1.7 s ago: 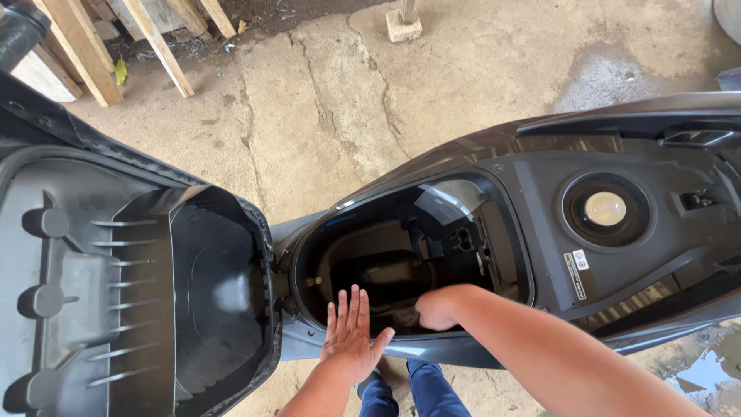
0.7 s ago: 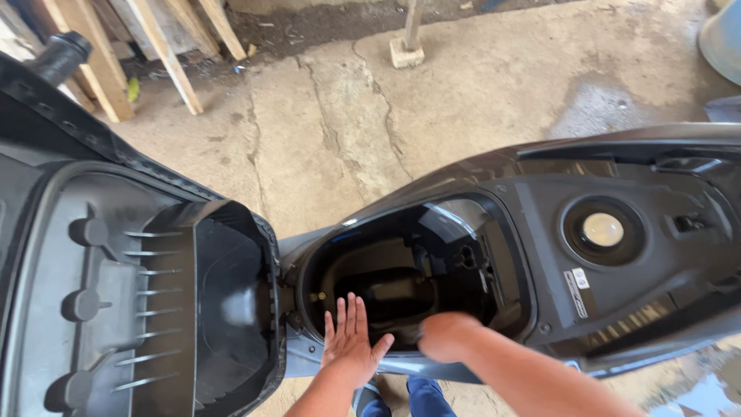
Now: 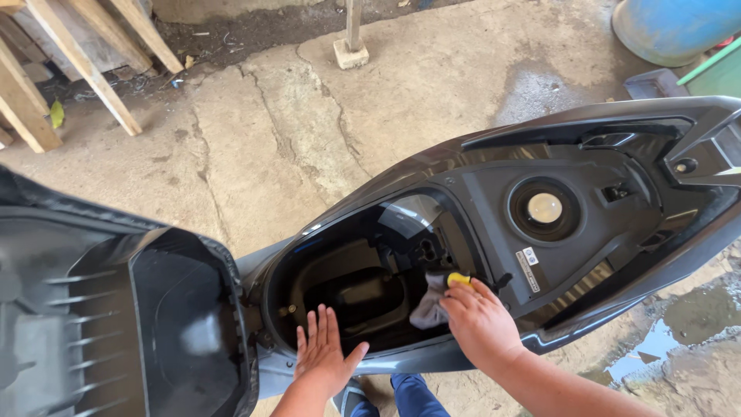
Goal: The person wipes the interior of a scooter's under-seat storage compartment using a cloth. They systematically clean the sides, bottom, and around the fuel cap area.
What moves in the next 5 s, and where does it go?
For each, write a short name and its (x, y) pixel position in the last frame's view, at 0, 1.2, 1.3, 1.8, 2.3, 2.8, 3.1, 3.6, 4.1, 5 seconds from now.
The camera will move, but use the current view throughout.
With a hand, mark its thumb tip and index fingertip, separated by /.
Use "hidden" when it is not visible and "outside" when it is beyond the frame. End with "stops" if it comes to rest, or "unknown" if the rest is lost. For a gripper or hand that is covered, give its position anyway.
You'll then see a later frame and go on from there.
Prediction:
gray and yellow cloth: (438, 299) (346, 273) (350, 276) (377, 276) (354, 269) (340, 269) (363, 267) (357, 274) (337, 278) (371, 270)
left hand: (365, 342)/(327, 309) (358, 285)/(340, 261) (364, 286)/(347, 263) (397, 301)/(383, 274) (367, 285)/(360, 268) (360, 283)/(347, 261) (383, 284)/(374, 260) (377, 292)/(370, 267) (362, 287)/(347, 267) (385, 291)/(377, 265)
right hand: (450, 316)/(442, 299) (468, 287)/(467, 257) (466, 288)/(465, 258) (438, 286)/(449, 236) (436, 292)/(447, 241) (438, 290)/(445, 239) (439, 289)/(447, 237) (442, 291)/(450, 240) (446, 291)/(456, 240) (447, 283)/(455, 235)

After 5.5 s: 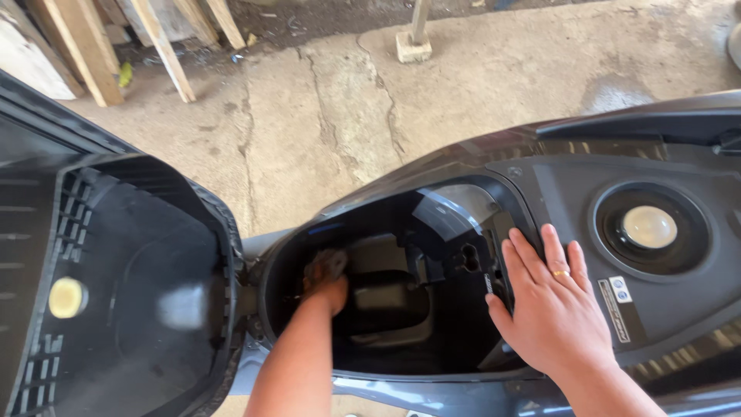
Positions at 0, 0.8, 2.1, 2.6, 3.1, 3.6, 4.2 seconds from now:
gray and yellow cloth: (326, 268) (377, 262) (355, 275) (420, 303) (371, 344) (392, 316) (417, 285)
left hand: (342, 276)/(328, 256) (386, 286)/(377, 261) (368, 291)/(363, 267) (427, 331)/(439, 302) (356, 346)/(360, 341) (381, 349)/(378, 342) (416, 279)/(419, 282)

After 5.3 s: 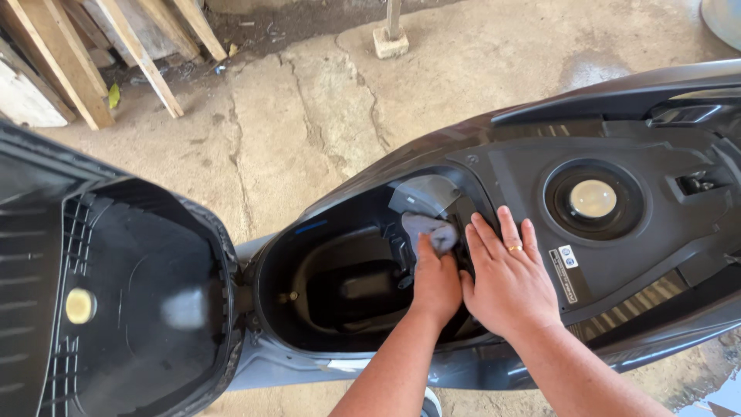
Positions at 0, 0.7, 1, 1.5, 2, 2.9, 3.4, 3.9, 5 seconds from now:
gray and yellow cloth: (428, 233) (424, 228) (389, 213) (438, 203) (441, 200) (376, 185) (473, 160) (374, 168) (481, 130)
left hand: (444, 255)/(434, 236) (438, 248)/(433, 229) (411, 212)/(394, 210) (458, 239)/(444, 200) (459, 247)/(464, 205) (407, 215)/(395, 178) (495, 200)/(495, 158) (405, 181)/(393, 162) (514, 145)/(497, 134)
right hand: (466, 275)/(472, 223) (470, 269)/(472, 223) (470, 270)/(471, 225) (476, 268)/(473, 235) (474, 264)/(475, 240) (478, 259)/(488, 211) (476, 259)/(496, 214) (476, 257)/(495, 206) (495, 243)/(499, 203)

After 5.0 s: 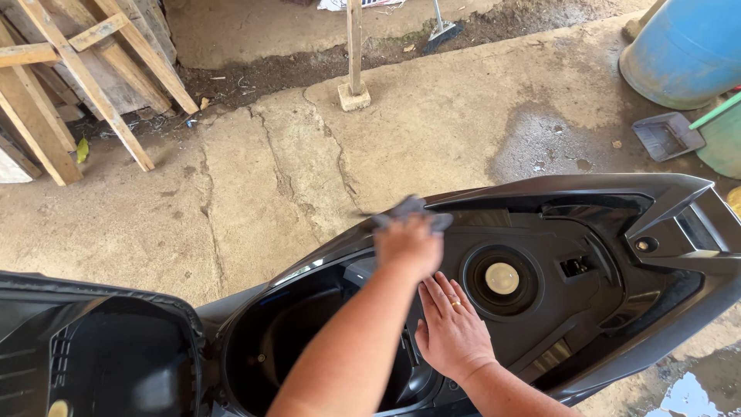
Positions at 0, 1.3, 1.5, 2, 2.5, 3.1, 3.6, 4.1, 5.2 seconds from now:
gray and yellow cloth: (411, 217) (376, 229) (313, 252) (349, 235) (242, 294) (250, 286) (242, 295) (234, 302) (248, 292)
left hand: (437, 232)/(425, 217) (398, 245)/(392, 234) (332, 267)/(321, 254) (376, 249)/(361, 233) (267, 296)/(249, 287) (278, 295)/(260, 277) (273, 302)/(256, 284) (264, 317)/(248, 293) (277, 304)/(260, 283)
right hand: (423, 322)/(426, 283) (425, 320)/(426, 282) (422, 319)/(425, 280) (421, 318)/(423, 280) (423, 318)/(424, 279) (421, 317)/(424, 278) (405, 312)/(415, 262) (339, 303)/(345, 247) (343, 305)/(335, 251)

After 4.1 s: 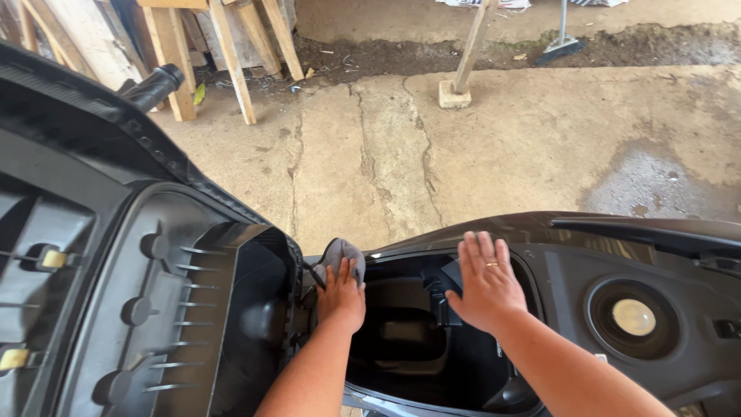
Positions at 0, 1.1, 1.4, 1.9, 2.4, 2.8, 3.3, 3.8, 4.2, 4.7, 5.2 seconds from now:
gray and yellow cloth: (338, 263) (352, 258) (326, 290) (319, 283) (311, 320) (318, 299) (328, 351) (346, 382) (320, 363) (403, 387) (430, 359)
left hand: (362, 284)/(350, 258) (375, 276)/(363, 252) (348, 318)/(330, 293) (344, 300)/(321, 276) (331, 342)/(305, 315) (327, 324)/(316, 294) (350, 377)/(329, 346) (362, 416)/(351, 383) (337, 373)/(312, 349) outside/(406, 382) (427, 360)/(421, 355)
right hand: (449, 292)/(465, 240) (450, 295)/(452, 242) (446, 295)/(450, 240) (446, 298)/(450, 242) (436, 300)/(436, 244) (404, 307)/(396, 254) (402, 306)/(391, 253) (398, 311)/(389, 259) (399, 314)/(389, 259) (419, 299)/(408, 253) (453, 295)/(453, 255)

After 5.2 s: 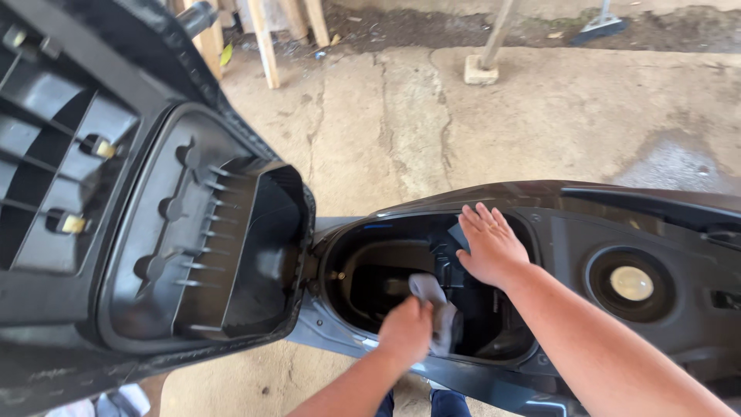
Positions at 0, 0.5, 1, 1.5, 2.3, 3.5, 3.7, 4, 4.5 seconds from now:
gray and yellow cloth: (433, 310) (479, 240) (615, 267) (557, 248) (572, 294) (553, 364) (513, 375) (455, 369) (442, 357)
left hand: (430, 310)/(424, 307) (481, 258)/(492, 256) (521, 303)/(527, 302) (504, 303)/(504, 289) (489, 315)/(482, 269) (452, 392)/(429, 337) (431, 401)/(404, 351) (406, 410)/(380, 361) (345, 406)/(329, 356)
right hand: (461, 253)/(464, 215) (482, 269)/(487, 241) (605, 299)/(621, 263) (528, 277)/(533, 235) (535, 316)/(557, 276) (526, 410)/(529, 355) (506, 414)/(488, 363) (450, 404)/(428, 361) (460, 400)/(418, 370)

